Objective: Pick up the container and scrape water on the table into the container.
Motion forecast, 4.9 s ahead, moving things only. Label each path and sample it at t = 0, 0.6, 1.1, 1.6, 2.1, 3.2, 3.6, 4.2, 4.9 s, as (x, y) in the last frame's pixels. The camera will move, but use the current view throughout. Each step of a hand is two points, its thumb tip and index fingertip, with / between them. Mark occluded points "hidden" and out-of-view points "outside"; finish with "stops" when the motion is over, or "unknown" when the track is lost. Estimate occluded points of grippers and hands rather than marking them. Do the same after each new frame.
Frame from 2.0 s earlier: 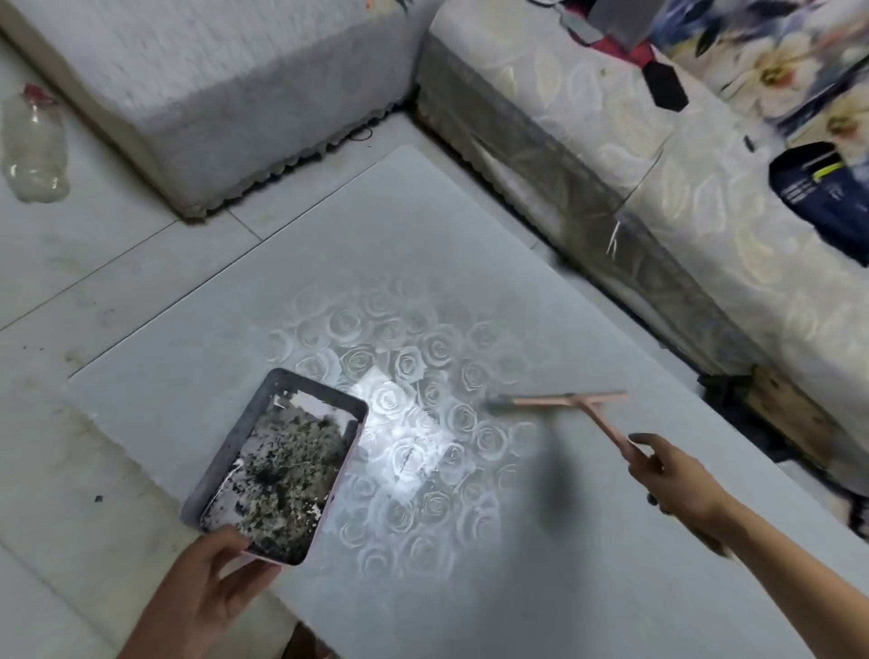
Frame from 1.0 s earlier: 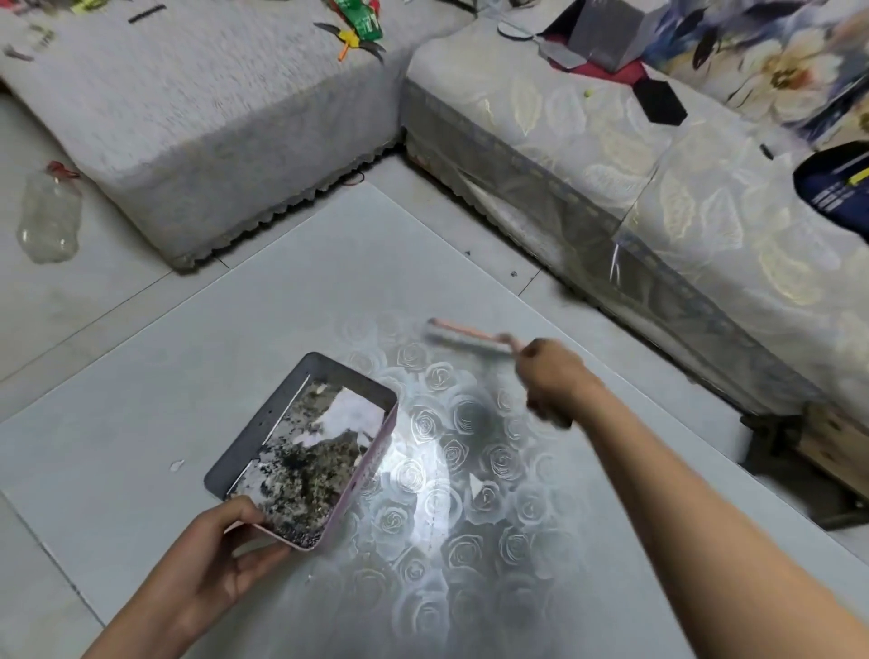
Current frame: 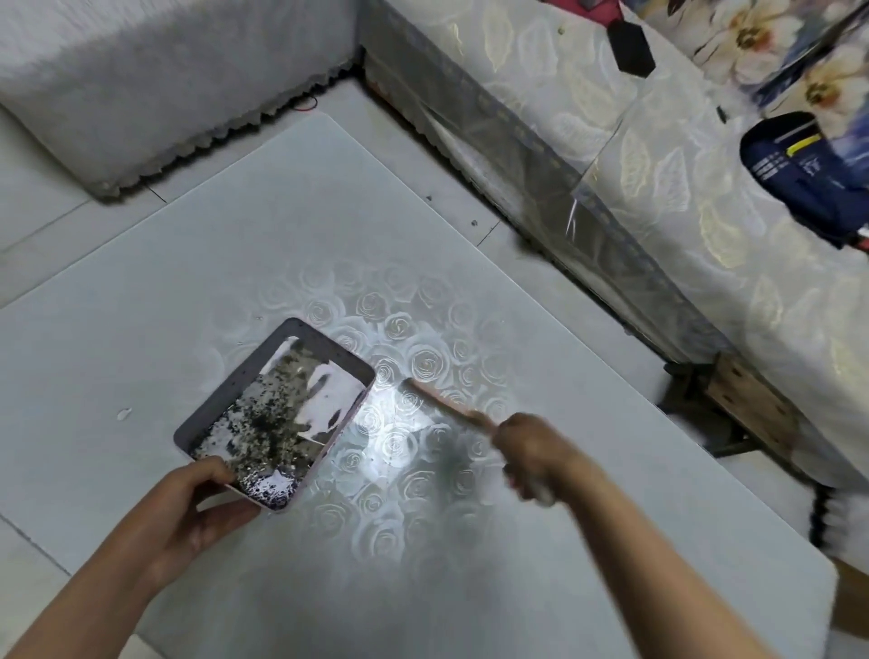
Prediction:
pink rectangular tin container: (276, 414) (306, 440) (279, 475) (185, 478) (80, 486) outside outside outside outside
pink squeegee: (481, 420) (529, 438) (494, 447) (376, 380) (253, 314) outside (119, 491) (9, 505) outside
left hand: (239, 477)/(243, 471) (250, 501)/(254, 499) (212, 545)/(226, 523) (117, 538)/(145, 525) (19, 543)/(48, 518) outside outside outside outside
right hand: (500, 441)/(497, 439) (541, 472)/(535, 460) (491, 469)/(495, 448) (387, 417)/(390, 429) (281, 337)/(297, 352) (40, 451)/(54, 450) (146, 487)/(183, 490) (45, 506)/(88, 504) outside

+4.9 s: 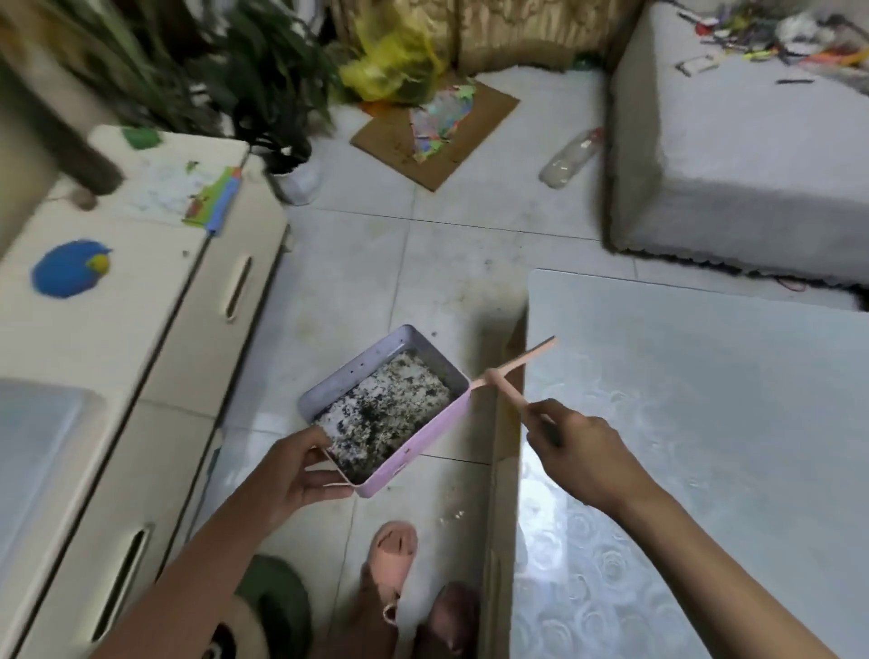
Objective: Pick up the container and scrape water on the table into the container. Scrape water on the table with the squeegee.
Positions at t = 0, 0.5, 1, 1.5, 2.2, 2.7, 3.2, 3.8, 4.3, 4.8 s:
pink rectangular tin container: (386, 410) (59, 542) outside outside outside hidden hidden hidden hidden hidden
pink squeegee: (505, 387) (207, 475) outside outside outside (454, 429) (625, 386) (606, 275) (605, 309) (643, 404)
left hand: (320, 448)/(335, 444) (18, 596)/(45, 590) outside outside outside (411, 403)/(418, 387) (557, 367)/(559, 365) (551, 288)/(554, 284) (569, 306)/(563, 311) (595, 391)/(598, 390)
right hand: (518, 419)/(514, 415) (238, 509)/(241, 497) outside outside outside (486, 515)/(481, 465) (637, 448)/(638, 410) (611, 314)/(611, 292) (636, 333)/(629, 308) (675, 413)/(662, 381)

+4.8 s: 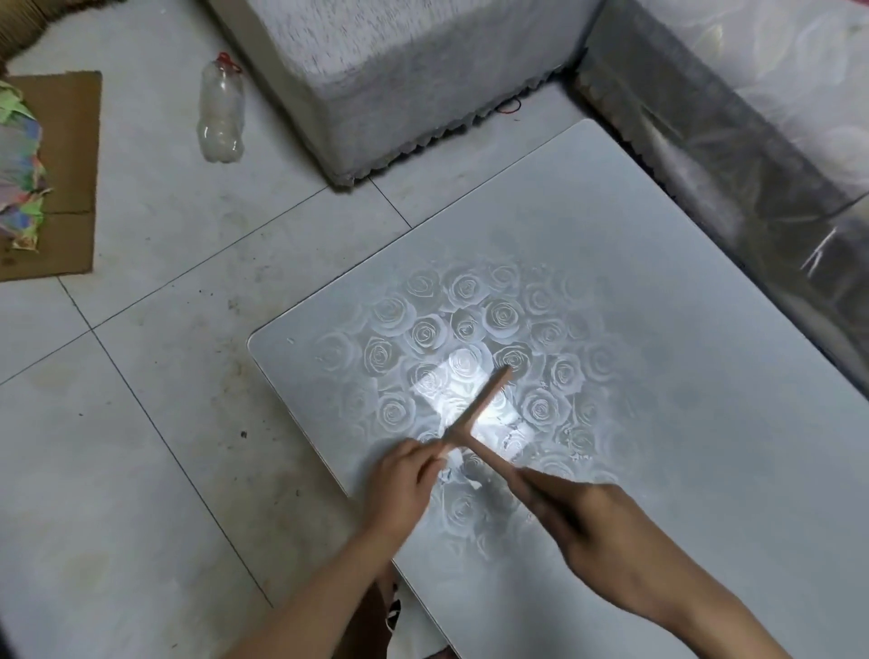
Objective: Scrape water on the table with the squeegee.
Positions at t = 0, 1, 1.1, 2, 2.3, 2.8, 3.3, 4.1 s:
pink squeegee: (481, 451) (317, 355) (360, 390) (408, 426) (501, 474) (512, 480) (595, 450) (628, 507)
left hand: (429, 443)/(433, 433) (293, 375)/(297, 357) (332, 408)/(337, 385) (377, 435)/(381, 421) (462, 481)/(462, 465) (472, 468)/(474, 461) (548, 420)/(552, 414) (582, 471)/(584, 470)
right hand: (516, 489)/(476, 451) (355, 386)/(338, 381) (394, 419)/(369, 408) (455, 467)/(416, 440) (574, 533)/(530, 500) (569, 555)/(538, 517) (646, 519)/(619, 488) (671, 582)/(658, 535)

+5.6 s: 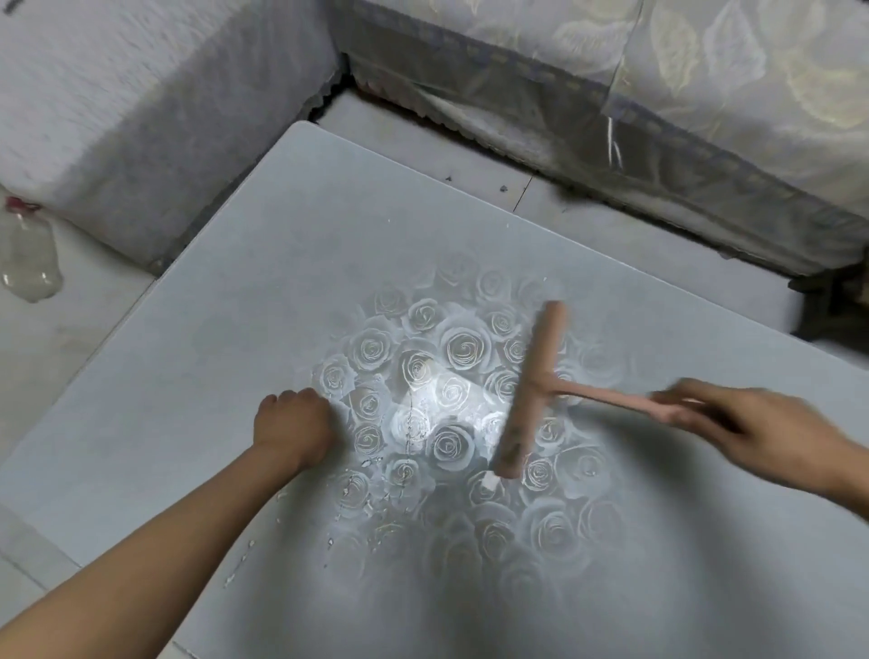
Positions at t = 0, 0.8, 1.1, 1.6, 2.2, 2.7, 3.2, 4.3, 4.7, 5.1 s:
pink squeegee: (577, 390) (535, 284) (568, 253) (509, 219) (379, 225) (346, 231) (335, 179) (285, 179) (290, 273) (162, 266)
left hand: (320, 408)/(319, 402) (405, 299)/(342, 254) (406, 293)/(338, 247) (401, 277)/(341, 248) (279, 275)/(223, 259) (268, 292)/(197, 252) (275, 298)/(195, 258) (278, 295)/(194, 254) (254, 268)/(200, 249) (181, 274)/(189, 269)
right hand: (685, 414)/(658, 399) (619, 283)/(610, 283) (640, 241)/(630, 244) (565, 194)/(563, 199) (434, 174)/(423, 177) (363, 165)/(356, 175) (352, 106)/(350, 110) (300, 122)/(307, 129) (313, 225)/(322, 233) (184, 285)/(186, 282)

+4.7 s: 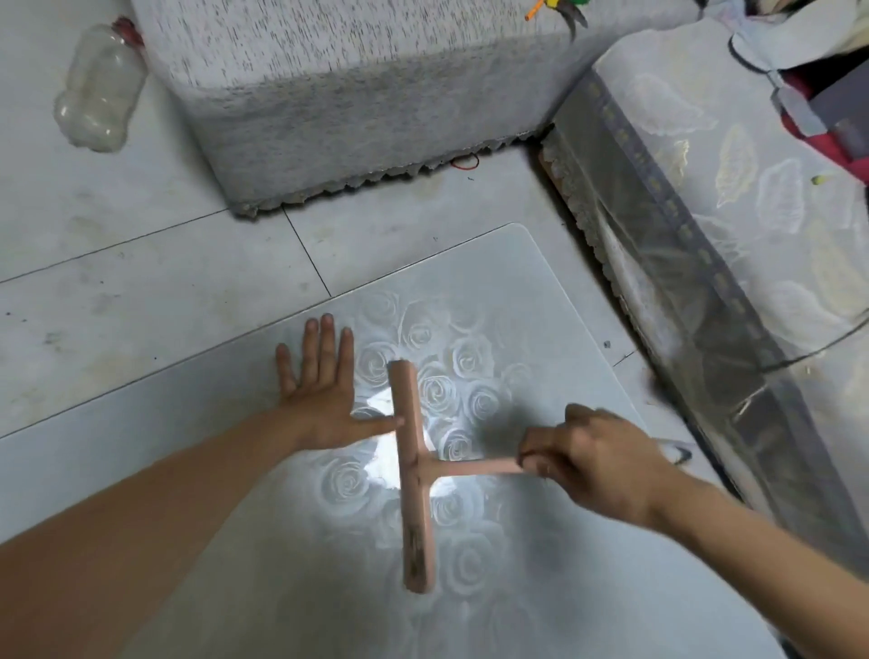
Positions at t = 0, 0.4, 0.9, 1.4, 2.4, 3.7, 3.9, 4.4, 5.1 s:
pink squeegee: (455, 467) (329, 404) (399, 513) (412, 642) outside outside outside outside outside
left hand: (408, 414)/(344, 319) (315, 359)/(316, 334) (364, 458)/(383, 422) (362, 586)/(414, 560) (528, 593)/(539, 579) outside outside outside outside
right hand: (525, 444)/(519, 443) (347, 459)/(342, 434) (426, 616)/(415, 559) outside outside outside outside outside outside

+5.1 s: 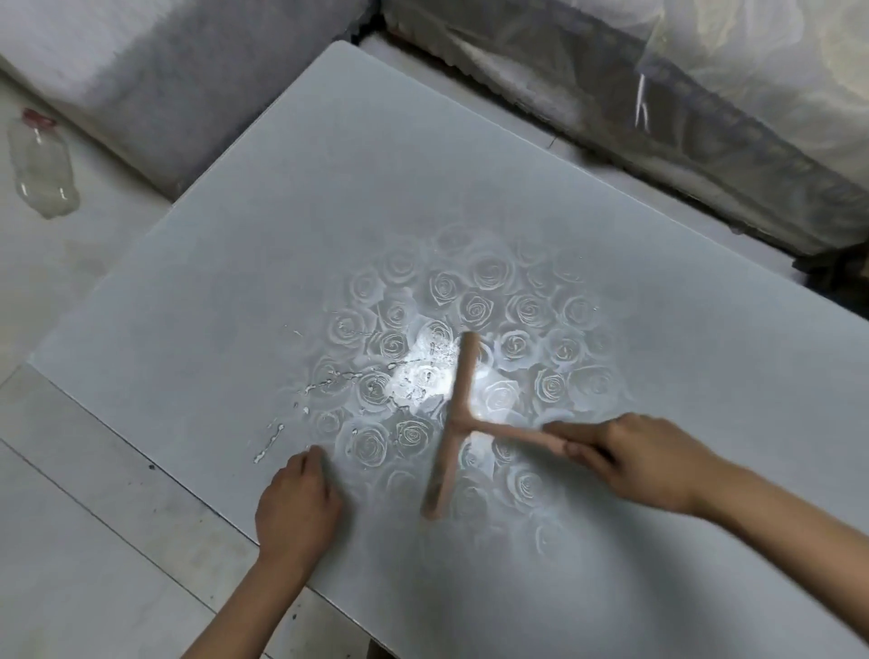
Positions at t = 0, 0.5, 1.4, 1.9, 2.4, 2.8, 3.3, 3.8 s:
pink squeegee: (489, 428) (462, 395) (405, 327) (235, 297) (273, 298) (274, 343) (202, 380) (256, 403)
left hand: (321, 478)/(317, 459) (299, 434)/(293, 408) (230, 369)/(221, 334) (212, 335)/(207, 310) (244, 341)/(251, 321) (184, 404)/(180, 373) (115, 447)/(110, 408) (171, 440)/(172, 397)
right hand: (556, 437)/(526, 414) (541, 389)/(507, 374) (456, 276)/(426, 280) (281, 328)/(263, 302) (316, 340)/(295, 311) (308, 378)/(272, 337) (223, 398)/(210, 374) (326, 450)/(293, 392)

